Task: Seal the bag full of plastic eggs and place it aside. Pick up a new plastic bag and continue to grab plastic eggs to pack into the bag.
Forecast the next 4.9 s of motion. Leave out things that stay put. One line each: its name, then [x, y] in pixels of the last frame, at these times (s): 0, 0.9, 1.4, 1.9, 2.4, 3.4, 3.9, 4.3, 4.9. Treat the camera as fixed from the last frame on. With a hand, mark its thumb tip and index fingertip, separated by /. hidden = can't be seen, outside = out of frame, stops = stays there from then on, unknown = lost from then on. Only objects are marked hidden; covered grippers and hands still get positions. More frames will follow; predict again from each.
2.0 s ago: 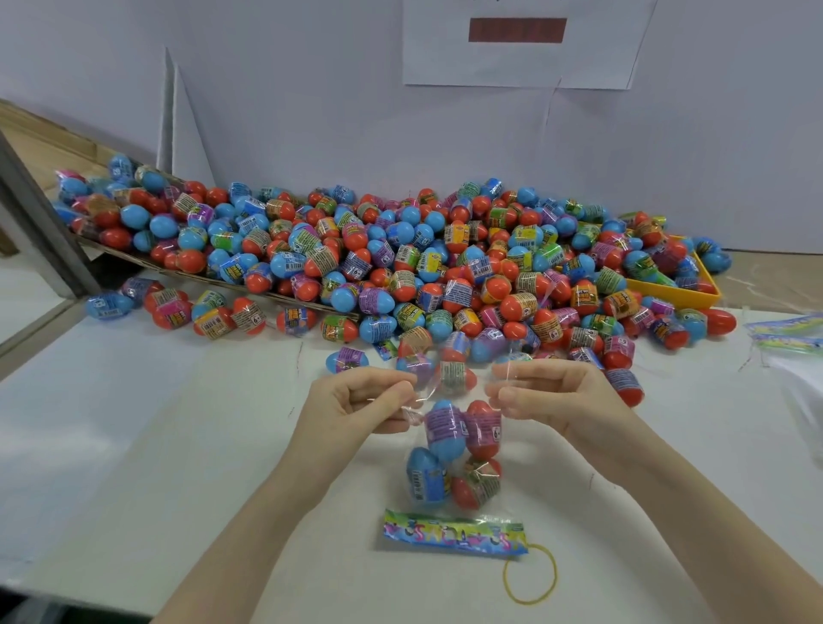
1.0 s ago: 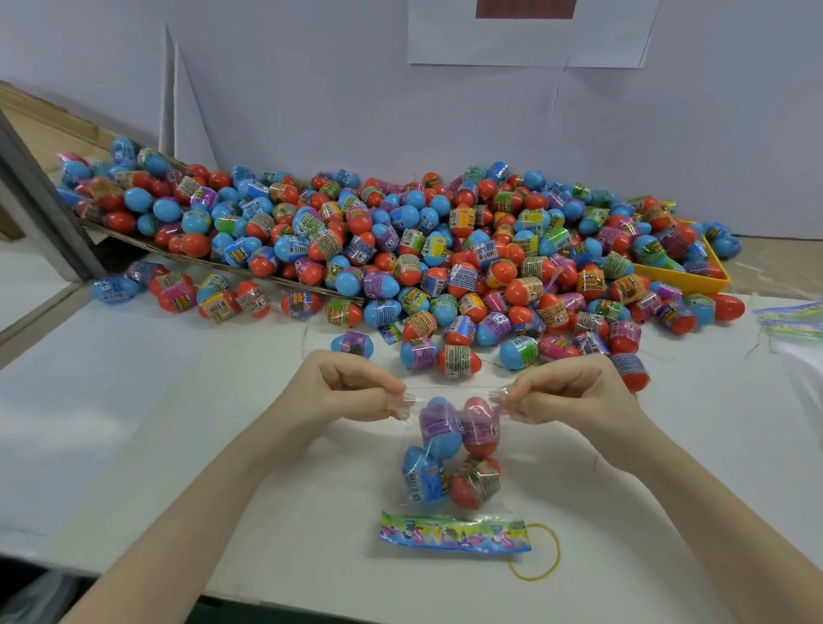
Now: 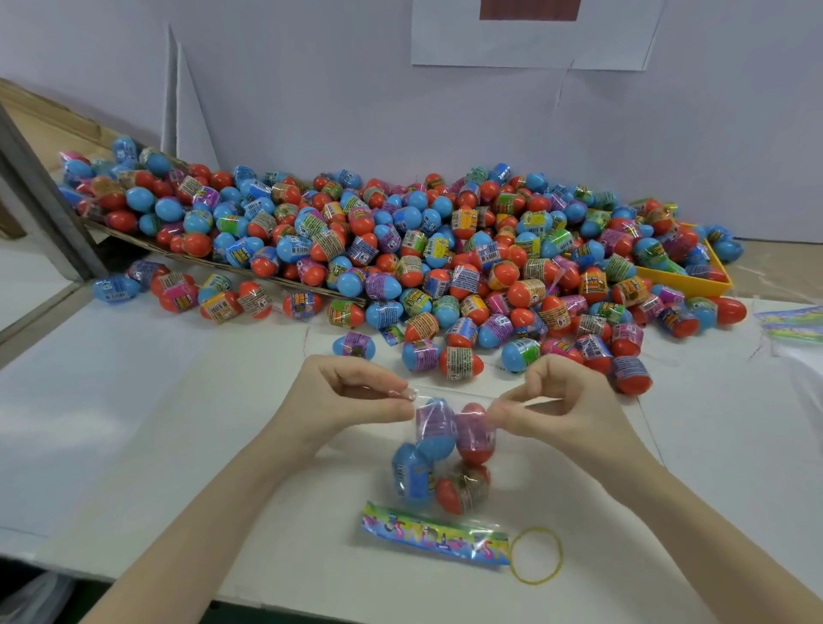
clear bag filled with two blue and two red eggs: [445, 470] [471, 471] [465, 447] [493, 471] outside stops
clear plastic bag with colorful header: hidden hidden hidden hidden hidden outside [761, 282] [551, 387] [514, 417]
left hand: [409, 419]/[412, 394] [443, 434]/[468, 425] [428, 386]/[461, 391] [393, 357]/[426, 370] [411, 354]/[421, 353] [480, 351]/[432, 339] [745, 319]/[686, 201] [640, 361]/[591, 335] [554, 353]/[552, 360]
right hand: [494, 426]/[510, 401] [512, 442]/[465, 416] [506, 411]/[466, 399] [484, 452]/[477, 442] [623, 298]/[624, 289] outside [790, 252]/[717, 294] [757, 247]/[587, 335] [605, 364]/[575, 362]

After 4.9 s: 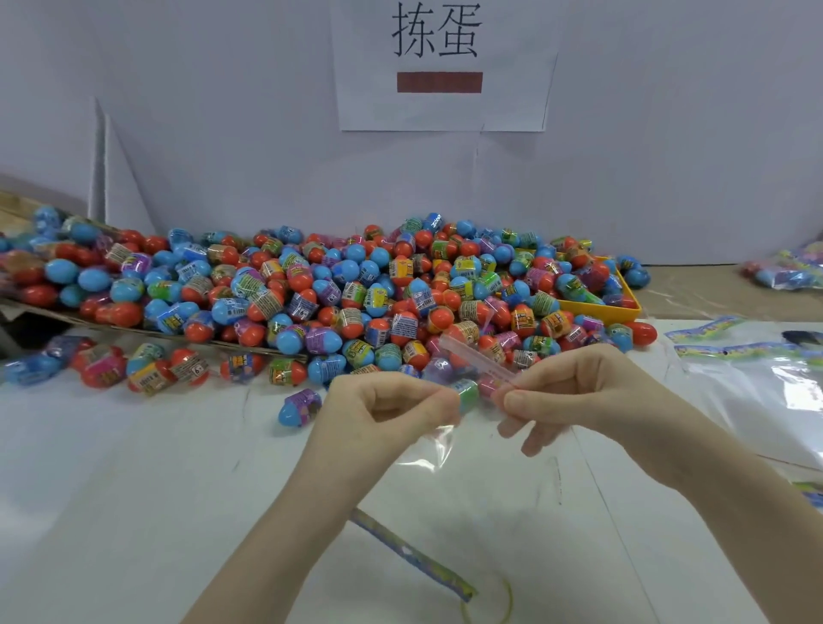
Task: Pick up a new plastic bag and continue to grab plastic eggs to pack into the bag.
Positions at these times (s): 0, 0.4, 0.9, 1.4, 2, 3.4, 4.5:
clear plastic bag with colorful header: [437, 470] [428, 465] [445, 487] [417, 507] [349, 526] [386, 532] [368, 491]
red egg with gray-green label: [403, 414] [403, 414] [403, 414] [404, 415] [405, 417] [388, 447] [349, 483]
left hand: [467, 404]/[471, 408] [467, 416]/[447, 420] [456, 474]/[451, 431] [406, 458]/[419, 441] [353, 468]/[347, 481] [409, 460]/[425, 438] [348, 423]/[373, 414]
right hand: [512, 409]/[489, 409] [469, 428]/[461, 371] [449, 450]/[458, 445] [399, 437]/[393, 443] [405, 396]/[382, 377] [399, 472]/[378, 435] [451, 398]/[444, 374]

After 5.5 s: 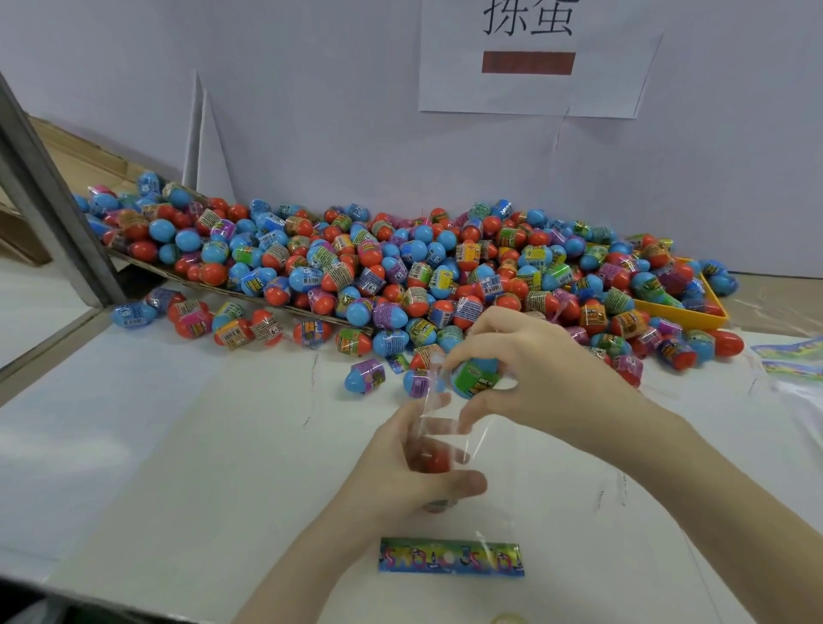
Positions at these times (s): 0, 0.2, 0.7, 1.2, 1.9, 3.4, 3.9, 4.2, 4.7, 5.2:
clear plastic bag with colorful header: [457, 470] [455, 470] [454, 469] [453, 486] [438, 469] [478, 472] [476, 474] [472, 475] [478, 475] [476, 484]
red egg with gray-green label: [435, 473] [433, 474] [436, 486] [436, 491] [415, 482] [459, 487] [458, 496] [452, 491] [455, 501] [453, 509]
blue egg with green label: [473, 376] [476, 374] [464, 398] [481, 486] [456, 479] [503, 483] [499, 482] [492, 484] [494, 493] [492, 501]
red egg with pink label: hidden hidden hidden hidden [566, 374] [504, 359] [472, 405] [490, 438] [494, 447] [451, 451]
left hand: [488, 480]/[458, 394] [487, 487]/[468, 403] [471, 438]/[478, 406] [476, 429]/[484, 403] [446, 427]/[445, 393] [495, 465]/[488, 400] [499, 445]/[495, 418] [486, 430]/[488, 403] [490, 443]/[489, 404] [506, 456]/[489, 417]
right hand: [442, 411]/[427, 359] [448, 408]/[423, 362] [464, 404]/[415, 376] [480, 471]/[461, 454] [524, 391]/[544, 344] [469, 384]/[484, 346] [453, 404]/[442, 368] [462, 376]/[450, 402] [474, 409]/[506, 429] [474, 396]/[452, 392]

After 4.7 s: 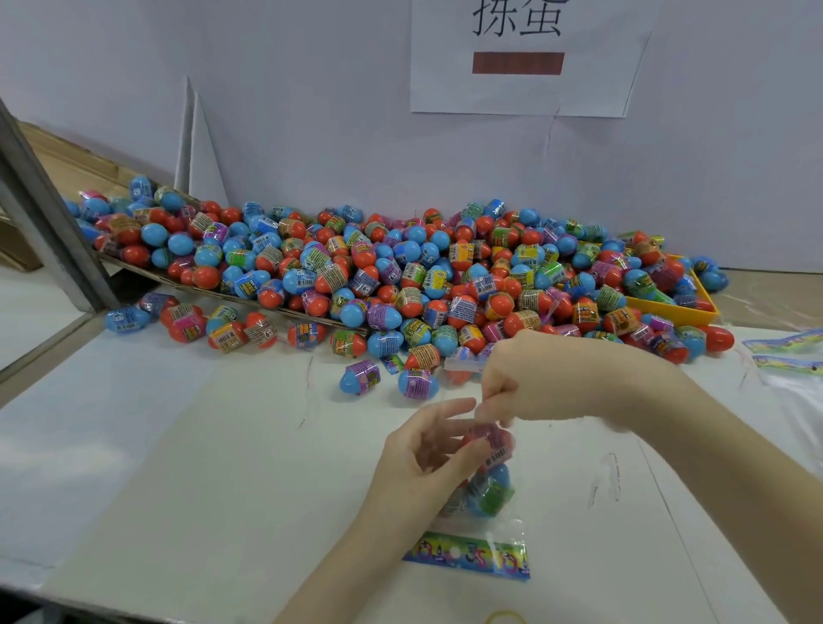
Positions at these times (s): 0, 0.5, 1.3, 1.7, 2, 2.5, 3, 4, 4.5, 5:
clear plastic bag with colorful header: [473, 473] [470, 482] [464, 482] [473, 496] [471, 498] [468, 501] [467, 517] [487, 487] [475, 497] [469, 479]
red egg with gray-green label: [450, 499] [449, 507] [446, 504] [454, 523] [449, 525] [441, 517] [445, 534] [469, 497] [456, 507] [447, 494]
blue egg with green label: [489, 490] [487, 499] [488, 495] [498, 517] [494, 515] [488, 518] [490, 547] [506, 512] [485, 516] [489, 502]
red egg with pink label: [489, 445] [446, 450] [441, 444] [454, 455] [455, 462] [451, 451] [458, 471] [467, 432] [461, 434] [441, 435]
red egg with dark blue label: hidden hidden [562, 331] [491, 388] [502, 415] [506, 445] [510, 476] [515, 442] [493, 457] [484, 444]
left hand: [485, 441]/[483, 403] [500, 454]/[483, 415] [497, 466]/[481, 414] [515, 500]/[509, 434] [532, 518]/[514, 429] [503, 490]/[494, 426] [499, 475]/[484, 436] [473, 441]/[470, 409] [486, 435]/[478, 416] [475, 437]/[455, 405]
right hand: [469, 407]/[500, 427] [468, 395]/[447, 392] [551, 365]/[557, 310] [474, 415]/[453, 366] [480, 453]/[459, 405] [479, 475]/[472, 437] [483, 497]/[471, 461] [465, 461]/[492, 453] [487, 370]/[462, 418] [486, 412]/[506, 333]

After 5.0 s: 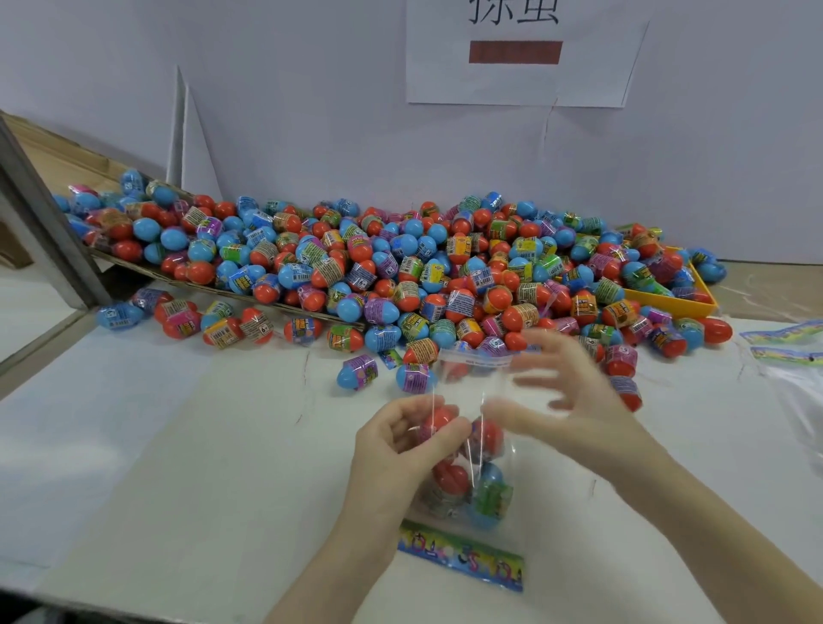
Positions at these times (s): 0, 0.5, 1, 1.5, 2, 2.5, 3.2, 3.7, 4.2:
clear plastic bag with colorful header: [468, 473] [487, 474] [479, 467] [483, 468] [482, 467] [487, 478] [490, 488] stops
red egg with gray-green label: [446, 489] [470, 489] [463, 494] [468, 494] [464, 492] [469, 506] [470, 516] stops
blue egg with green label: [489, 497] [514, 491] [503, 497] [511, 494] [507, 496] [511, 507] stops
red egg with pink label: [440, 430] [459, 433] [452, 436] [457, 438] [457, 444] [462, 456] [467, 464] stops
red egg with dark blue label: [484, 439] [507, 429] [498, 430] [508, 432] [506, 441] [504, 459] [505, 454] stops
left hand: [474, 431]/[454, 399] [487, 445]/[476, 412] [490, 452]/[477, 420] [498, 454]/[487, 425] [464, 409]/[475, 388] [466, 385]/[477, 384] [459, 398]/[470, 389] [461, 399]/[477, 386] [458, 405]/[472, 394]
right hand: [485, 406]/[504, 327] [470, 458]/[467, 414] [478, 484]/[466, 411] [472, 445]/[476, 425] [501, 425]/[475, 406] [454, 367]/[450, 361] [460, 382]/[455, 393] [469, 361]/[470, 376] [461, 386]/[454, 382]

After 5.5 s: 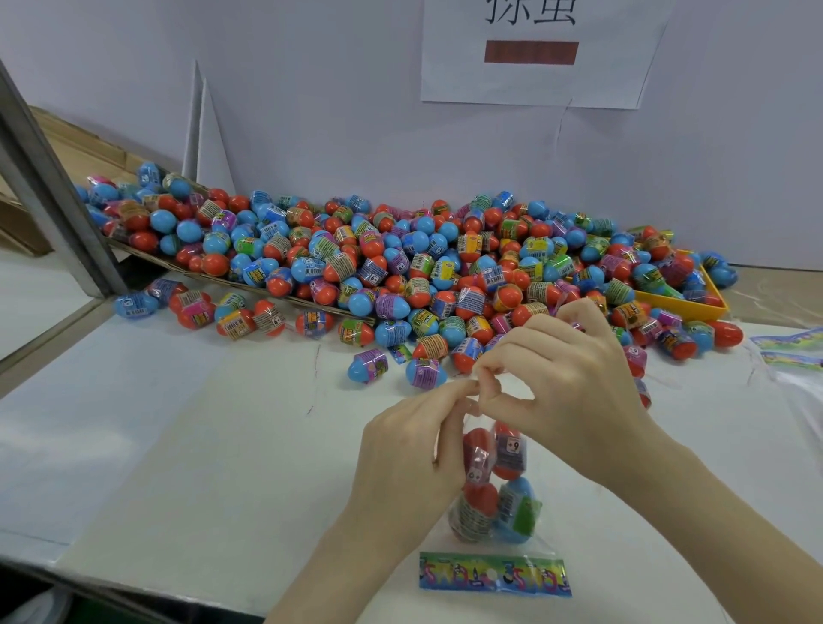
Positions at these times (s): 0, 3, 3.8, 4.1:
clear plastic bag with colorful header: [494, 486] [499, 470] [504, 470] [506, 461]
red egg with gray-green label: [473, 511] [490, 496] [495, 498] [495, 488]
blue egg with green label: [516, 509] [527, 484] [531, 485] [534, 478]
red egg with dark blue label: [508, 450] [502, 432] [508, 433] [517, 428]
left hand: [465, 396]/[482, 380] [429, 375]/[460, 386] [435, 374]/[466, 386] [437, 365]/[471, 381]
right hand: [485, 345]/[488, 366] [740, 303]/[776, 351] [629, 326]/[636, 249] [551, 340]/[532, 297]

